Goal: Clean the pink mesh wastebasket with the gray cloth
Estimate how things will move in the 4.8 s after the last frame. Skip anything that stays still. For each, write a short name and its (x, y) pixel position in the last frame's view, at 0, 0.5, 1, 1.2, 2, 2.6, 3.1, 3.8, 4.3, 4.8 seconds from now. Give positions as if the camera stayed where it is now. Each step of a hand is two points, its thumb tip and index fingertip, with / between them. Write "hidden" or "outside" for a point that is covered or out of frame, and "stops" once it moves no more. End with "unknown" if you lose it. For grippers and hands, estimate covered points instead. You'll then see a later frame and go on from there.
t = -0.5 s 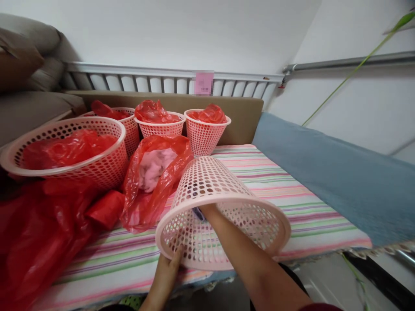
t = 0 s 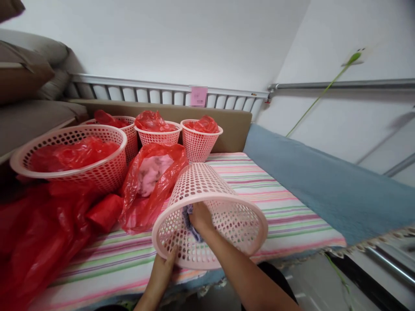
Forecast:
pink mesh wastebasket: (207, 218) (206, 217) (204, 217) (204, 218) (204, 217) (197, 220) (201, 218) (194, 216) (200, 217) (194, 216)
gray cloth: (191, 224) (188, 242) (190, 245) (187, 257) (186, 219) (186, 267) (182, 226) (180, 274) (180, 240) hidden
left hand: (176, 242)/(175, 232) (177, 244)/(177, 231) (170, 244)/(169, 231) (170, 247)/(170, 234) (178, 254)/(173, 238) (167, 251)/(165, 235) (168, 250)/(165, 233) (170, 250)/(168, 238) (174, 252)/(167, 240) (173, 252)/(171, 244)
right hand: (193, 213)/(190, 199) (193, 239)/(189, 226) (193, 238)/(190, 224) (190, 245)/(187, 231) (182, 196)/(179, 194) (190, 262)/(183, 249) (177, 200)/(175, 196) (182, 263)/(178, 251) (180, 223)/(175, 207) unknown

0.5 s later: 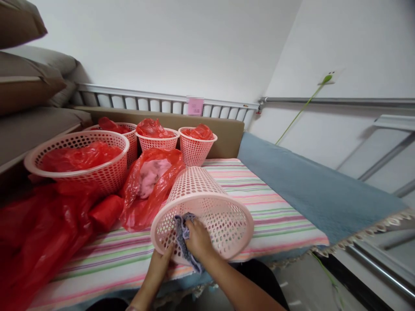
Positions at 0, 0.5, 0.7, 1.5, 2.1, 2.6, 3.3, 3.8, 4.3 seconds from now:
pink mesh wastebasket: (200, 217) (199, 217) (199, 217) (199, 216) (193, 219) (196, 218) (190, 215) (195, 217) (190, 216)
gray cloth: (184, 241) (185, 244) (182, 254) (182, 220) (181, 263) (179, 226) (176, 269) (176, 239) hidden
left hand: (174, 240)/(173, 230) (167, 240)/(166, 230) (167, 243)/(167, 233) (174, 249)/(169, 237) (164, 246)/(163, 234) (165, 246)/(162, 232) (168, 245)/(166, 236) (171, 248)/(164, 239) (170, 248)/(167, 243)
right hand: (189, 237)/(185, 225) (189, 237)/(186, 224) (186, 243)/(183, 231) (179, 198)/(176, 196) (185, 258)/(179, 246) (174, 201)/(173, 197) (178, 259)/(174, 249) (176, 223)/(172, 208) unknown

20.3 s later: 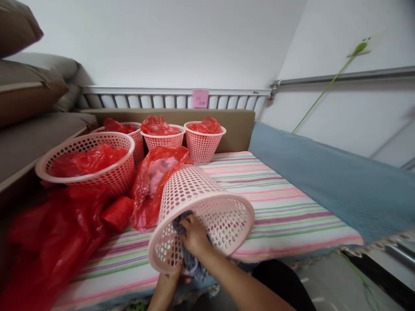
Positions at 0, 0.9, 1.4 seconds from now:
gray cloth: (188, 247) (186, 233) hidden
right hand: (184, 234)/(179, 223) (179, 204)/(177, 195) unknown

